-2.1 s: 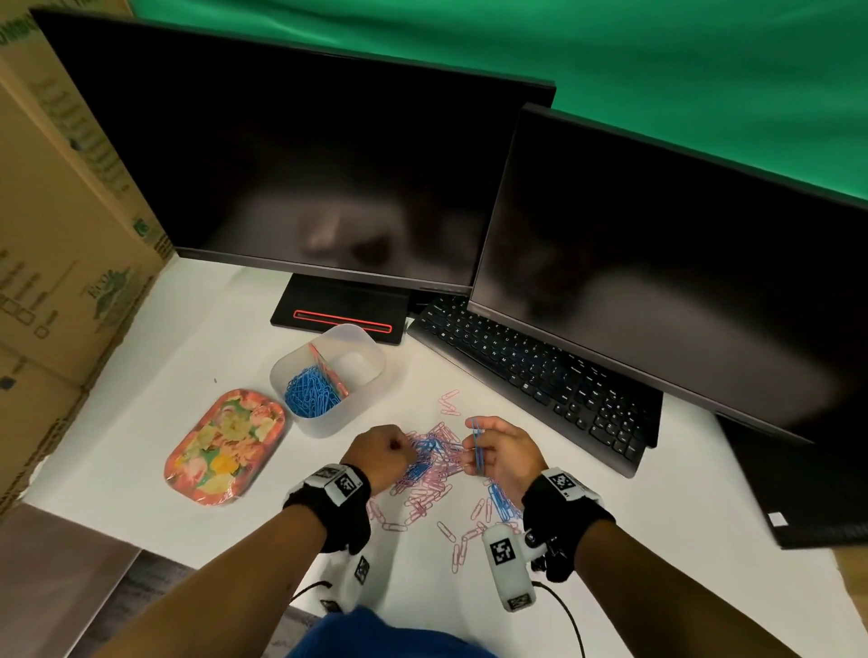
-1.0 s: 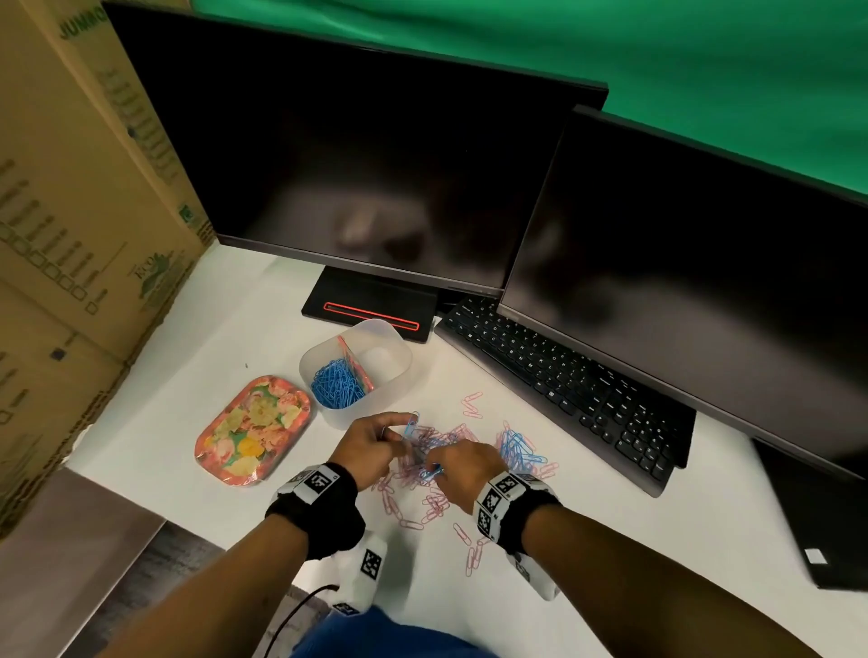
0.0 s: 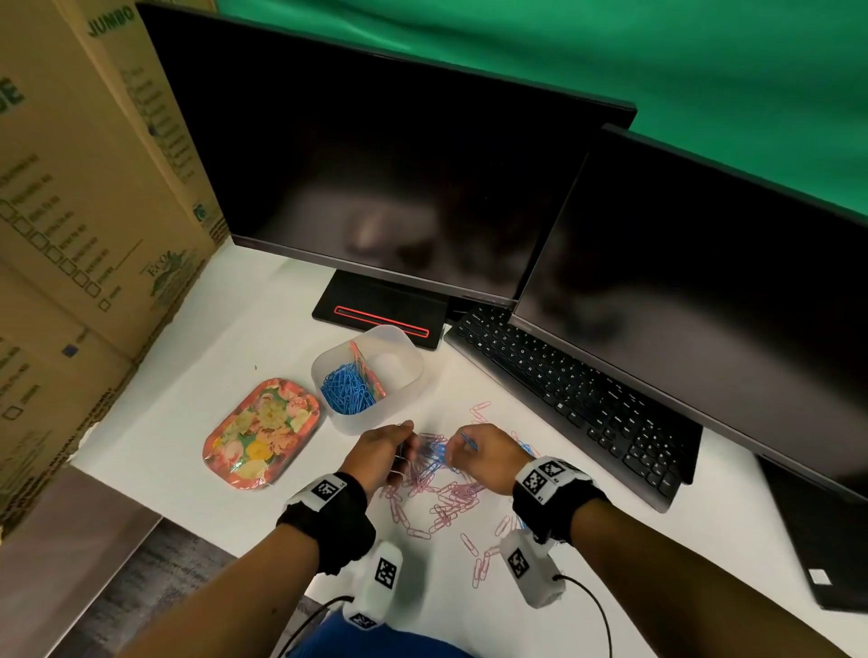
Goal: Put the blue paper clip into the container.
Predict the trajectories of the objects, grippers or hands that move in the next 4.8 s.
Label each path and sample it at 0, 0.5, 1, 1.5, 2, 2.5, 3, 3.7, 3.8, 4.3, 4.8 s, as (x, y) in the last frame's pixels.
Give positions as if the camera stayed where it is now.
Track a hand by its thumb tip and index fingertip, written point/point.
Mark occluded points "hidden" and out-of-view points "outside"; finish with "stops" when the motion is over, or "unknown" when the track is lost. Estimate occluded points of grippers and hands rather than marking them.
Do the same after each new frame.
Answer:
bunch of blue paper clips: (443, 452) (401, 430) (336, 376) hidden hidden hidden hidden hidden hidden hidden hidden
bunch of blue paper clips: hidden hidden hidden hidden hidden hidden hidden (549, 460) (550, 465) (522, 455) (542, 465)
left hand: (410, 425)/(419, 447) (388, 392)/(416, 392) (321, 344)/(348, 347) (403, 360)/(408, 354) (470, 459)/(480, 452) (483, 459)/(495, 441) (472, 451)/(477, 447) (421, 426)/(427, 423) (432, 444)/(435, 446) (437, 468)/(440, 471) (431, 450)/(448, 440)
right hand: (449, 455)/(448, 462) (396, 407)/(390, 415) (405, 329)/(388, 330) (570, 443)/(552, 448) (525, 464)/(531, 464) (532, 468)/(528, 468) (539, 458)/(535, 457) (548, 438)/(547, 442) (539, 432)/(540, 444) (522, 454)/(512, 447) (525, 444)/(516, 437)

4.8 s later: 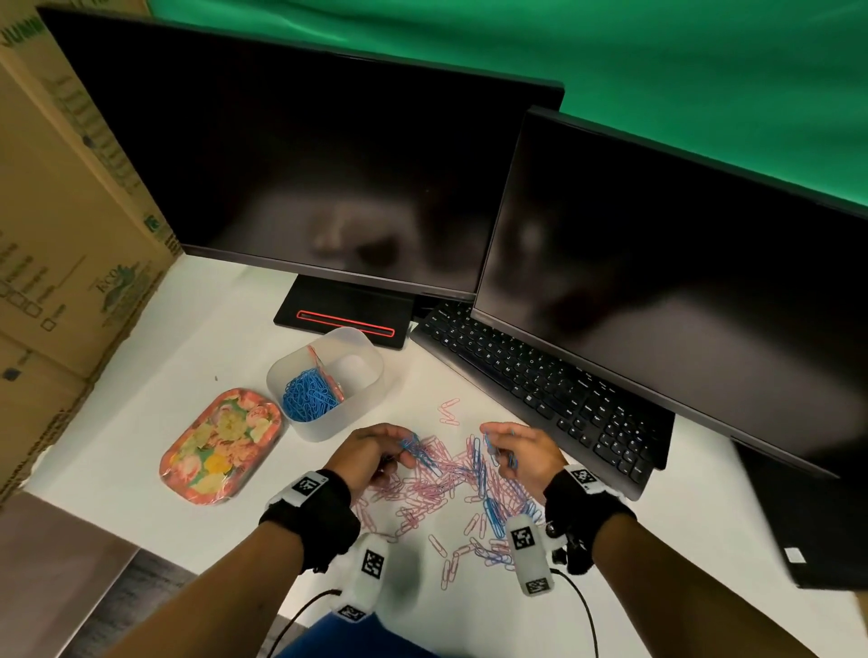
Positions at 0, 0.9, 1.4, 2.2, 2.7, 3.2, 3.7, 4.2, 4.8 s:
bunch of blue paper clips: (509, 460) (510, 446) (510, 438) (358, 408) hidden hidden hidden hidden hidden
bunch of blue paper clips: (411, 446) (372, 413) (400, 425) (298, 380) (293, 354) hidden hidden hidden hidden
left hand: (393, 452)/(410, 441) (383, 422)/(394, 434) (399, 440)/(392, 441) (300, 386)/(305, 400) (284, 362)/(282, 372) (302, 373)/(297, 372) (337, 381)/(344, 370) (421, 459)/(433, 456) (403, 462)/(417, 459)
right hand: (492, 439)/(481, 433) (482, 450)/(485, 459) (481, 443)/(485, 444) (346, 393)/(333, 391) (305, 374)/(309, 370) (420, 393)/(411, 384) (531, 464)/(522, 459) (506, 516)/(499, 520) (502, 450)/(498, 441)

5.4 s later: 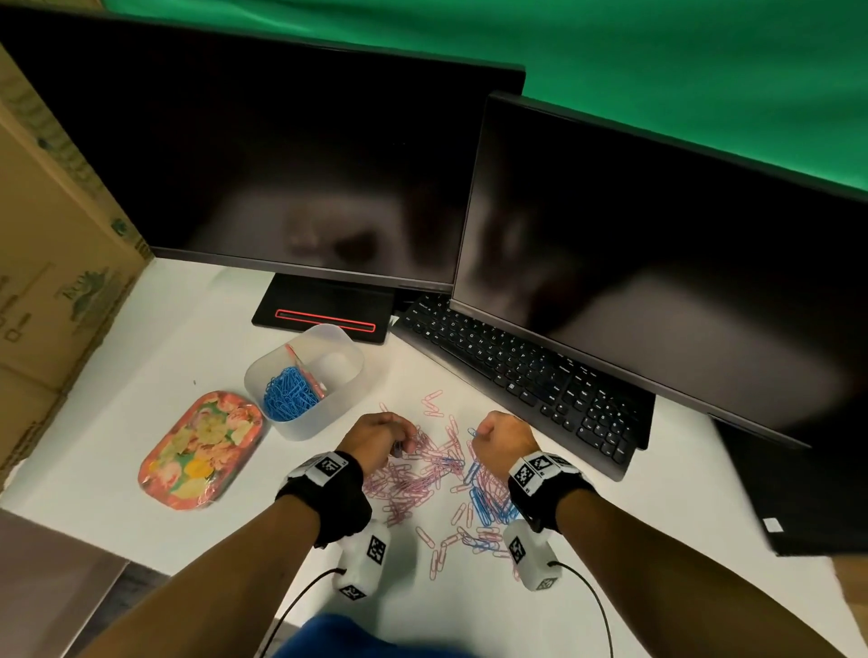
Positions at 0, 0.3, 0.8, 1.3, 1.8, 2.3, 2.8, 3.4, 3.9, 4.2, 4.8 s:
bunch of blue paper clips: hidden (485, 429) (480, 439) (475, 448) (497, 434) (426, 428) (361, 406) (261, 391) hidden hidden hidden
left hand: (397, 440)/(411, 440) (436, 464)/(442, 465) (391, 454)/(397, 450) (401, 459)/(403, 455) (405, 446)/(415, 451) (410, 424)/(416, 427) (353, 389)/(369, 396) (227, 353)/(263, 363) (400, 448)/(407, 445) (465, 503)/(478, 491) (453, 484)/(451, 485)
right hand: (482, 436)/(482, 436) (488, 440)/(477, 426) (471, 457)/(464, 453) (465, 449)/(459, 456) (481, 438)/(477, 445) (444, 426)/(440, 430) (374, 406)/(369, 409) (424, 368)/(405, 365) (501, 515)/(493, 515) (479, 543)/(476, 533) (507, 534)/(497, 526)

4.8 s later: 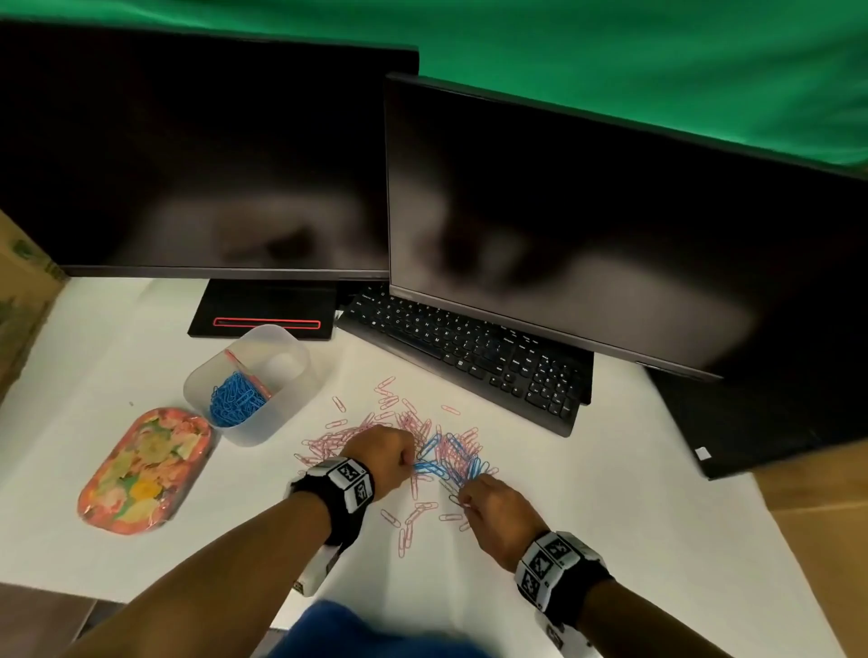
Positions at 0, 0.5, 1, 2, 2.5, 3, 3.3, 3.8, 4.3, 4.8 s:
bunch of blue paper clips: (425, 465) (397, 457) (405, 463) (359, 434) (223, 385) hidden hidden hidden hidden hidden
left hand: (412, 463)/(410, 464) (375, 456)/(389, 452) (399, 458)/(401, 454) (356, 452)/(362, 433) (225, 396)/(225, 381) (223, 376)/(238, 365) (356, 432)/(367, 433) (420, 444)/(423, 439) (403, 434)/(407, 434) (403, 438)/(413, 407)
right hand: (468, 501)/(459, 497) (481, 483)/(464, 475) (477, 472)/(459, 465) (425, 462)/(424, 466) (261, 390)/(263, 393) (300, 357)/(279, 356) (435, 396)/(420, 408) (442, 463)/(440, 450) (447, 473)/(427, 451) (490, 437)/(480, 429)

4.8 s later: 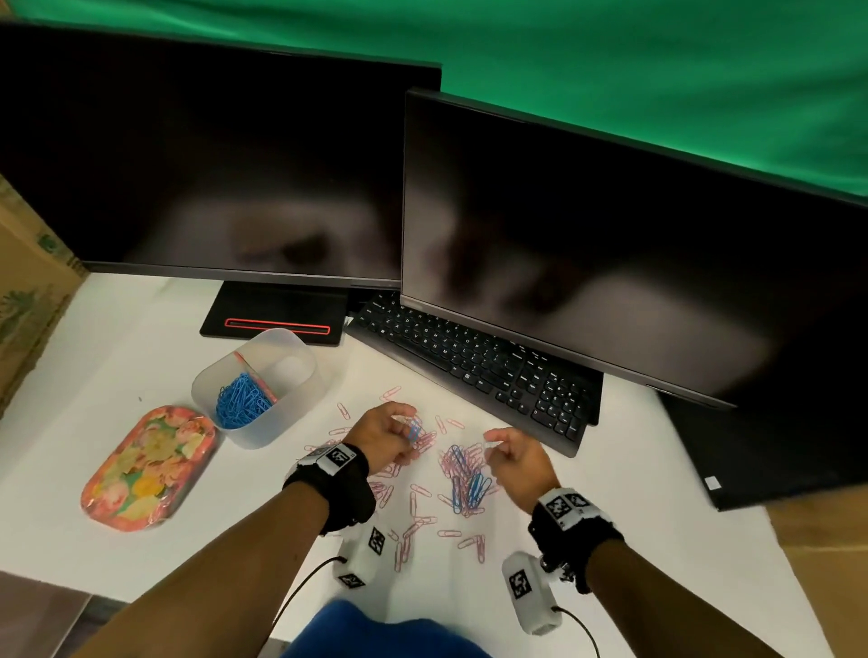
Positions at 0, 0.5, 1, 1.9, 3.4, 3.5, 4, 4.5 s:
bunch of blue paper clips: (412, 433) hidden hidden (416, 450) hidden hidden (440, 448) (286, 400)
bunch of blue paper clips: (468, 486) (476, 491) (475, 491) (476, 488) hidden hidden hidden (364, 420)
left hand: (406, 449)/(417, 418) (460, 467)/(449, 469) (431, 468)/(426, 464) (415, 446)/(431, 449) (436, 459)/(444, 453) (439, 457)/(441, 450) (425, 448)/(433, 448) (285, 390)/(287, 394)
right hand: (494, 453)/(484, 444) (494, 488)/(479, 482) (492, 485)/(481, 485) (491, 487)/(484, 486) (488, 461)/(485, 461) (485, 469)/(476, 459) (484, 468)/(466, 463) (339, 406)/(335, 415)

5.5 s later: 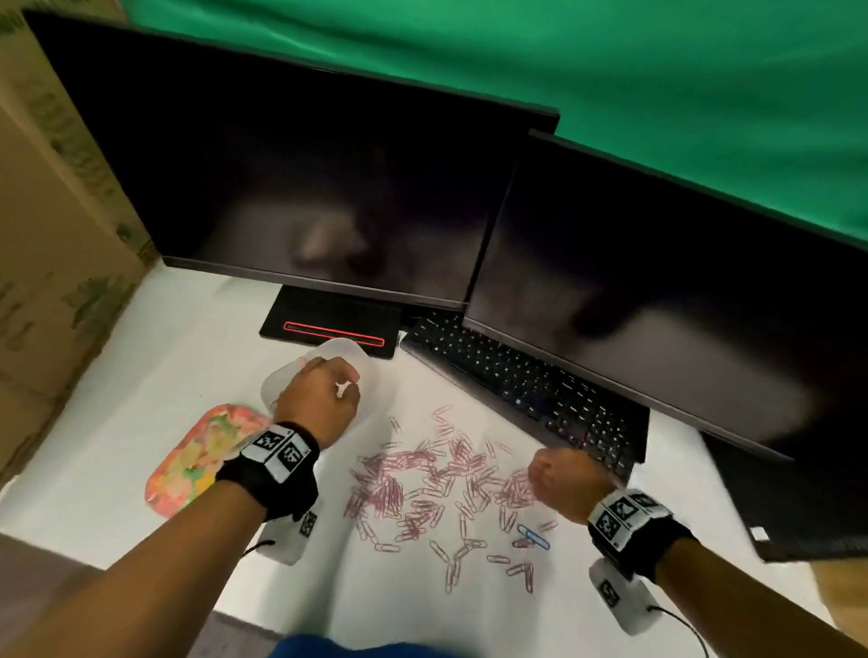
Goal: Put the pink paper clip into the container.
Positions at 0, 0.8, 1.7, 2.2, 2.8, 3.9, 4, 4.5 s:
bunch of pink paper clips: hidden hidden hidden hidden (430, 470) (347, 364) (349, 368) (357, 387)
left hand: (351, 386)/(358, 380) (354, 444)/(363, 440) (407, 493)/(390, 429) (414, 485)/(432, 449) (412, 467)/(426, 458) (359, 374)/(352, 361) (364, 376)/(358, 363) (349, 499)/(365, 472)
right hand: (541, 476)/(534, 482) (462, 457)/(454, 463) (484, 453)/(469, 422) (500, 488)/(499, 441) (494, 477)/(478, 472) (478, 474)/(464, 469) (472, 470)/(466, 470) (385, 384)/(370, 385)

